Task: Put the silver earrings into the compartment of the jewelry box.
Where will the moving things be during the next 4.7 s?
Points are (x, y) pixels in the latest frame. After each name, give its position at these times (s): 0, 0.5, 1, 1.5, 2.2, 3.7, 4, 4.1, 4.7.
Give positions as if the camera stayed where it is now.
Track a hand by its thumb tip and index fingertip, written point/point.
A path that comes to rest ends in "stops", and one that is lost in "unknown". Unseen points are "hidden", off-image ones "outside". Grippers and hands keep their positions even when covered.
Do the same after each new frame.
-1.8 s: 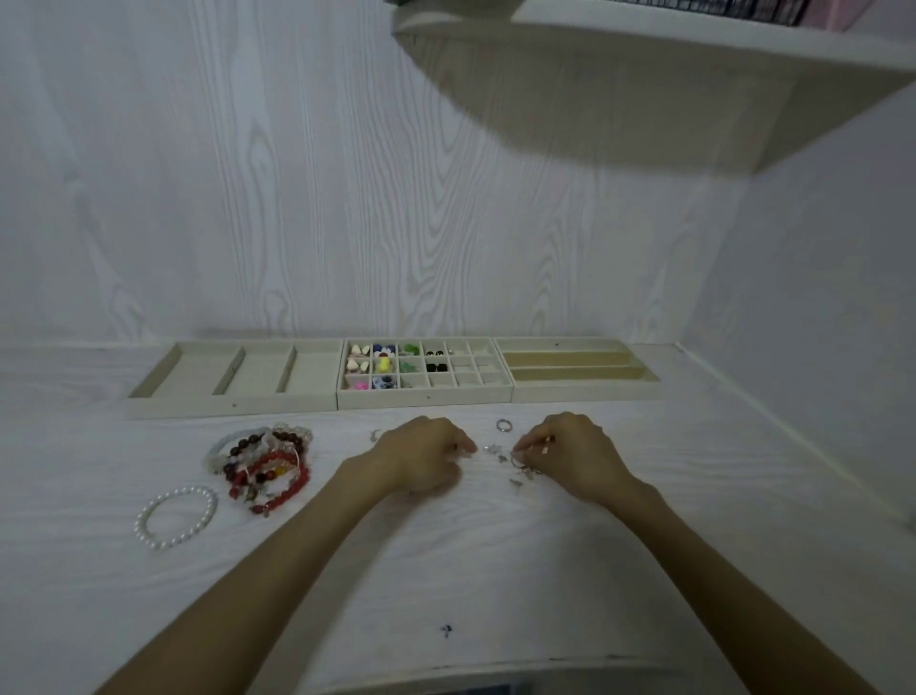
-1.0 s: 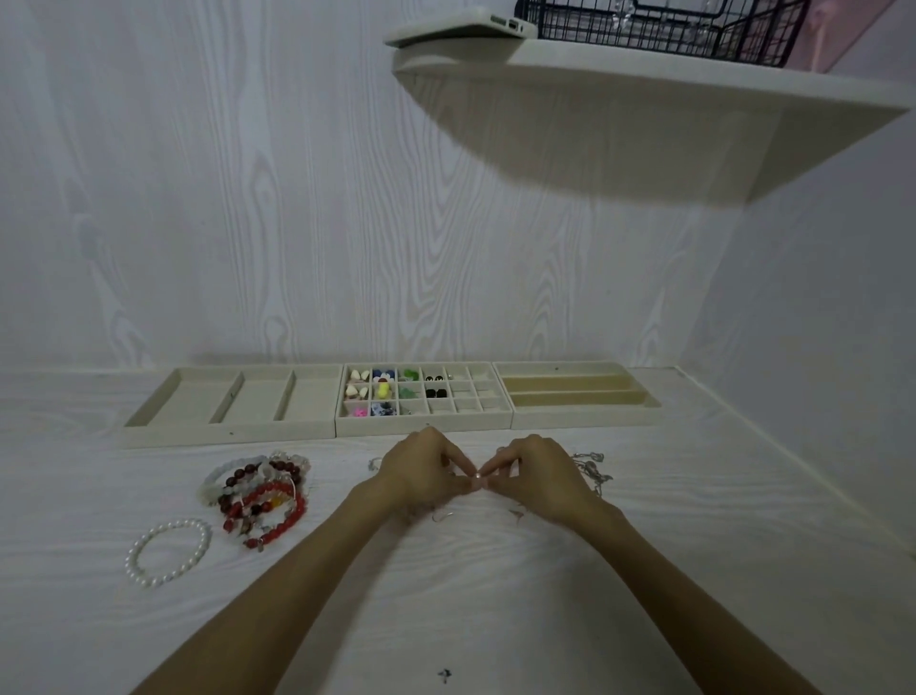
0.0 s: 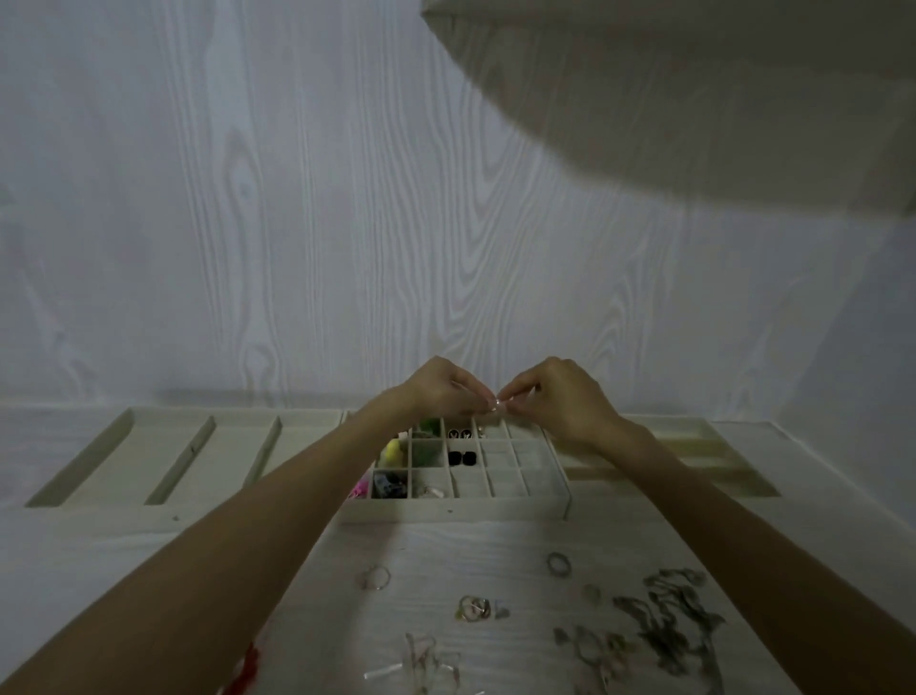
small shiny silver stud earring: (495, 404) (491, 418) (495, 414) hidden hidden (484, 432) stops
small shiny silver stud earring: (501, 404) (499, 417) (506, 406) (508, 410) hidden (494, 432) stops
left hand: (489, 404)/(492, 401) (485, 418)/(495, 410) (504, 431)/(492, 410) (514, 420)/(503, 408) (502, 429)/(492, 421) (496, 412)/(485, 400) (495, 411)/(486, 399) (496, 410)/(485, 398) (467, 423)/(467, 428)
right hand: (501, 405)/(494, 398) (502, 409)/(492, 407) (506, 402)/(501, 395) (506, 400)/(506, 398) (497, 414)/(496, 417) (501, 408)/(483, 415) (502, 406)/(488, 412) (502, 406)/(488, 414) (543, 441)/(517, 444)

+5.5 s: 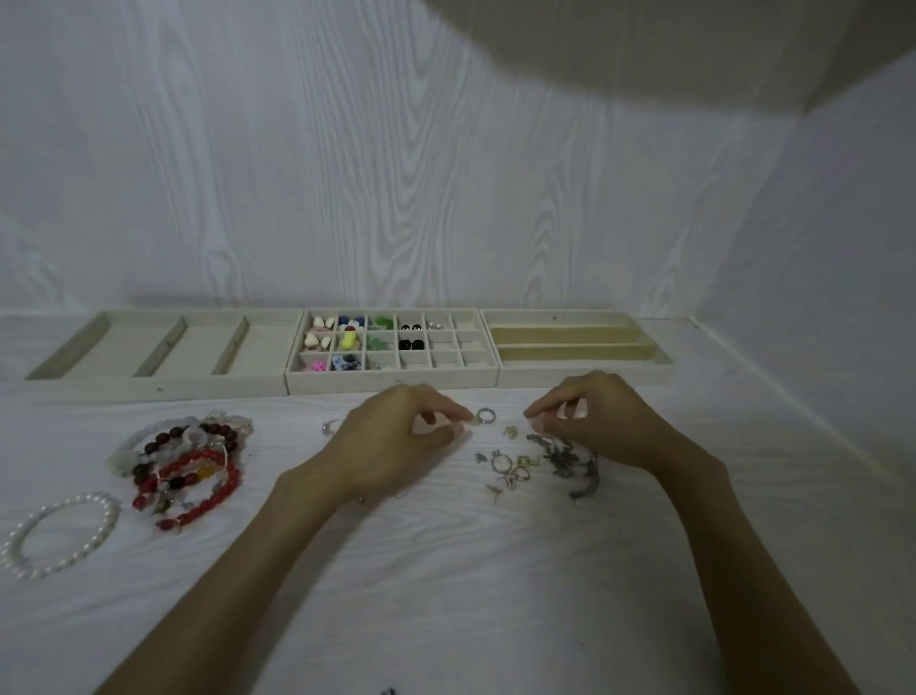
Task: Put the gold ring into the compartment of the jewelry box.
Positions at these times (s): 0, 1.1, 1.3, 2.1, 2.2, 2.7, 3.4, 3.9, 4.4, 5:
small gold earring: (511, 431) (469, 373) (464, 376) (452, 394) (454, 394) (458, 397) (443, 308) (439, 339) stops
left hand: (462, 424)/(476, 413) (458, 371)/(472, 353) (453, 374)/(464, 358) (445, 390)/(460, 382) (448, 393)/(458, 383) (456, 399)/(460, 394) (443, 307)/(441, 311) (443, 333)/(434, 331) (447, 341)/(431, 327) (433, 335)/(423, 315)
right hand: (534, 419)/(523, 416) (468, 377)/(460, 384) (461, 382)/(447, 389) (455, 392)/(456, 379) (458, 391)/(457, 379) (453, 398)/(453, 391) (442, 313)/(438, 302) (435, 337)/(437, 339) (438, 347)/(445, 339) (450, 346)/(452, 342)

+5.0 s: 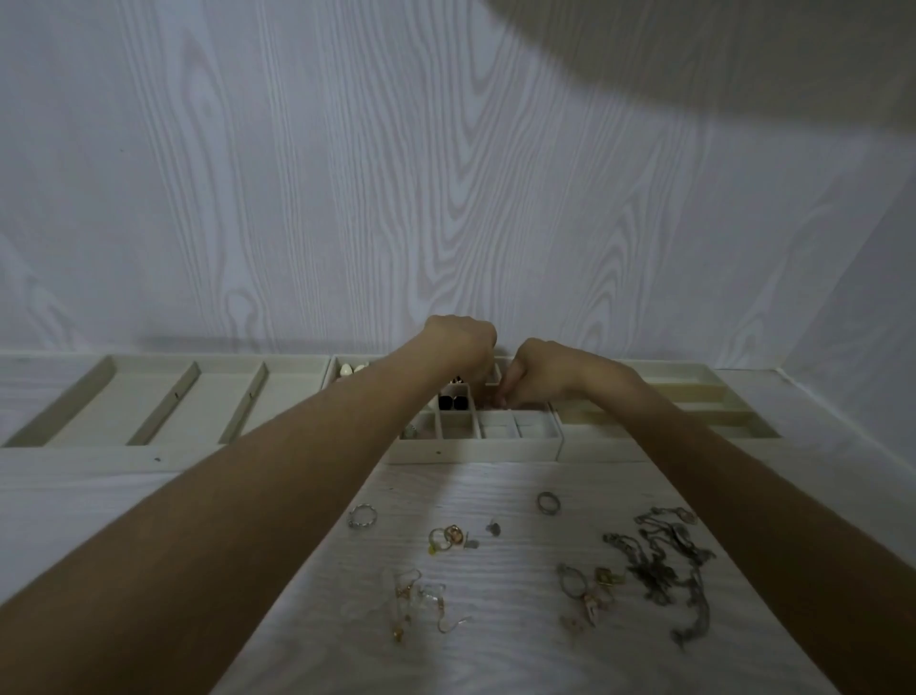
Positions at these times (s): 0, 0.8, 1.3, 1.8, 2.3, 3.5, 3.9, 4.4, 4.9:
small gold earring: (605, 575) (605, 575) (591, 533) (575, 537) (552, 463) (487, 401) stops
left hand: (478, 390)/(468, 368) (517, 501)/(527, 502) (587, 570)/(603, 526) (581, 552)/(580, 538) (559, 470)/(563, 468) (452, 364)/(483, 367) (454, 370)/(486, 387) (483, 390)/(491, 390) (475, 389)/(495, 399)
right hand: (498, 403)/(498, 397) (606, 560)/(593, 546) (600, 529)/(595, 526) (580, 532)/(565, 571) (561, 460)/(556, 455) (484, 385)/(489, 387) (518, 358)/(489, 375) (522, 381)/(480, 389) (519, 380)/(478, 392)

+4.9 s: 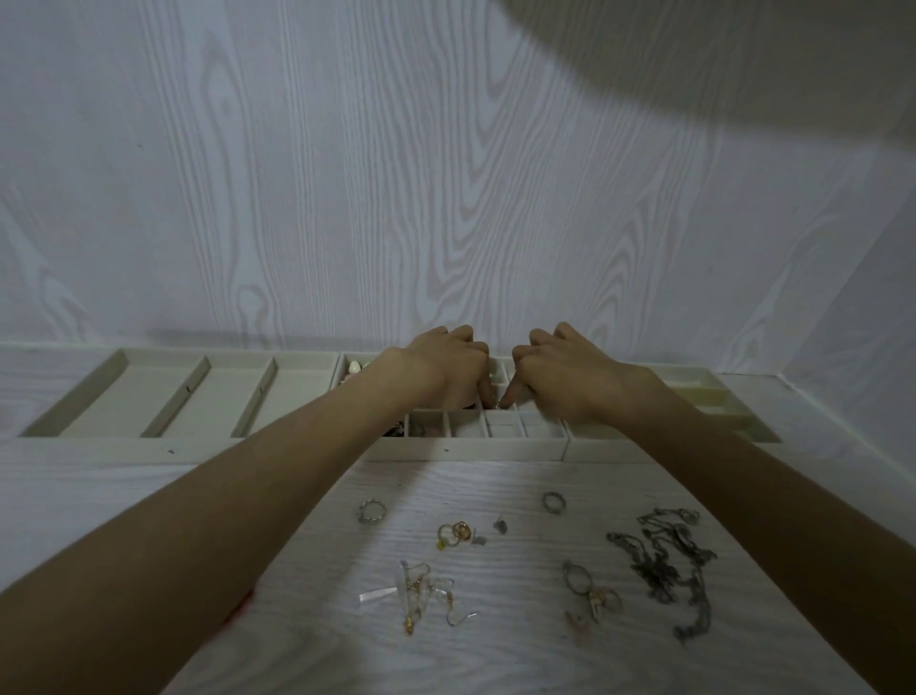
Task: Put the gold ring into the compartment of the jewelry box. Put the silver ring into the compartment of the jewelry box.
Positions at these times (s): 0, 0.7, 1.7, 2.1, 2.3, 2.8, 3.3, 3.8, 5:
small gray silver stud earring: (479, 542) (479, 542) (479, 542) (479, 542) (479, 542) (477, 544) (482, 500) (487, 475) (548, 344)
left hand: (482, 388)/(501, 399) (488, 378)/(499, 389) (472, 356)/(490, 375) (407, 458)/(452, 458) (380, 480)/(423, 464) (411, 484)/(435, 473) (472, 512)/(488, 475) (454, 477)/(463, 482) (536, 344)/(537, 331)
right hand: (526, 381)/(485, 392) (530, 374)/(488, 386) (570, 361)/(528, 376) (593, 512)/(558, 514) (574, 509)/(543, 502) (468, 533)/(469, 516) (481, 500)/(461, 518) (496, 480)/(482, 468) (592, 377)/(551, 385)

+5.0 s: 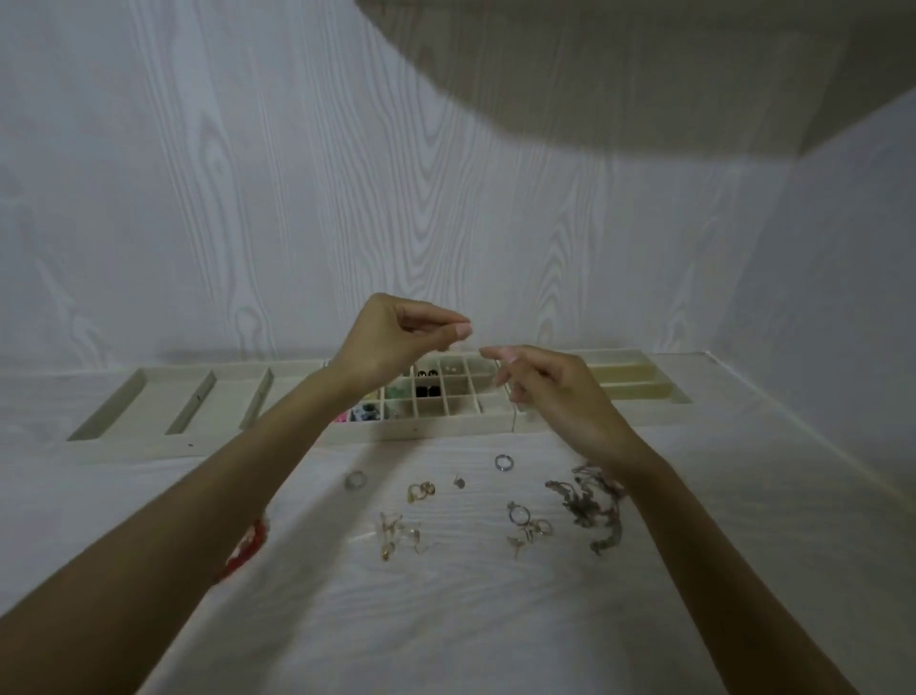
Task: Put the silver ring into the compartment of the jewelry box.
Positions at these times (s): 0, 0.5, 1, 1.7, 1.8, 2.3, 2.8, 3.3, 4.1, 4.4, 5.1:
small gray silver stud earring: (469, 327) (455, 386) (461, 394) (469, 405) stops
small gray silver stud earring: (459, 483) (459, 483) (459, 483) (459, 483) (459, 483) (451, 474) (428, 357) (454, 328) (457, 299) (460, 378) hidden
left hand: (466, 330)/(468, 320) (457, 385)/(461, 381) (472, 398)/(476, 399) (473, 405)/(472, 398) (470, 401)/(468, 394) (399, 439)/(422, 429) (417, 363)/(425, 348) (454, 332)/(455, 319) (458, 300)/(460, 310) (468, 382)/(470, 370) (470, 403)/(464, 391)
right hand: (506, 349)/(477, 358) (510, 377)/(490, 381) (522, 376)/(499, 379) (515, 388)/(495, 386) (503, 413)/(486, 413) (440, 465)/(445, 469) (429, 361)/(418, 373) (451, 329)/(443, 333) (465, 300)/(460, 290) (532, 300)/(517, 302) (487, 381)/(477, 387)

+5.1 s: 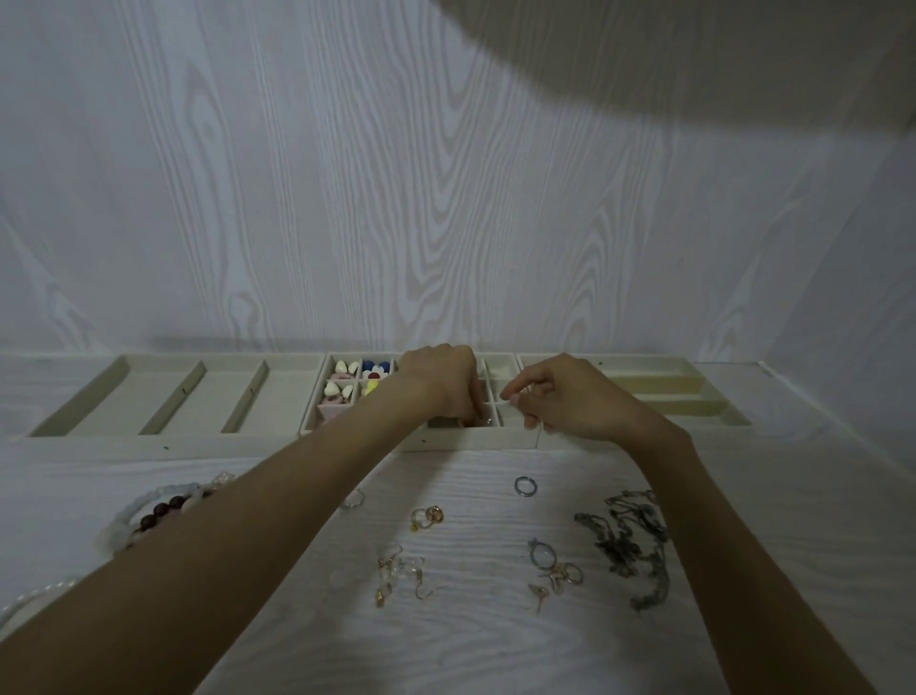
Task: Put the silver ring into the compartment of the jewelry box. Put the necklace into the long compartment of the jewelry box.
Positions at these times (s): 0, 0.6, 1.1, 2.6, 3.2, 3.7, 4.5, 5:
gold dangling earring with clear pendant: (384, 573) (384, 573) (384, 573) (384, 573) (384, 573) (384, 573) (430, 485) (415, 473)
left hand: (488, 415)/(481, 400) (470, 411)/(464, 382) (467, 408)/(458, 376) (445, 417)/(486, 401) (318, 460)/(348, 439) (351, 528)/(370, 518) (346, 547)/(354, 543) (405, 502)/(420, 448)
right hand: (509, 393)/(498, 398) (483, 402)/(489, 386) (489, 403)/(495, 389) (516, 393)/(474, 411) (436, 494)/(413, 494) (387, 527)/(384, 509) (418, 473)/(409, 468) (417, 457)/(403, 433)

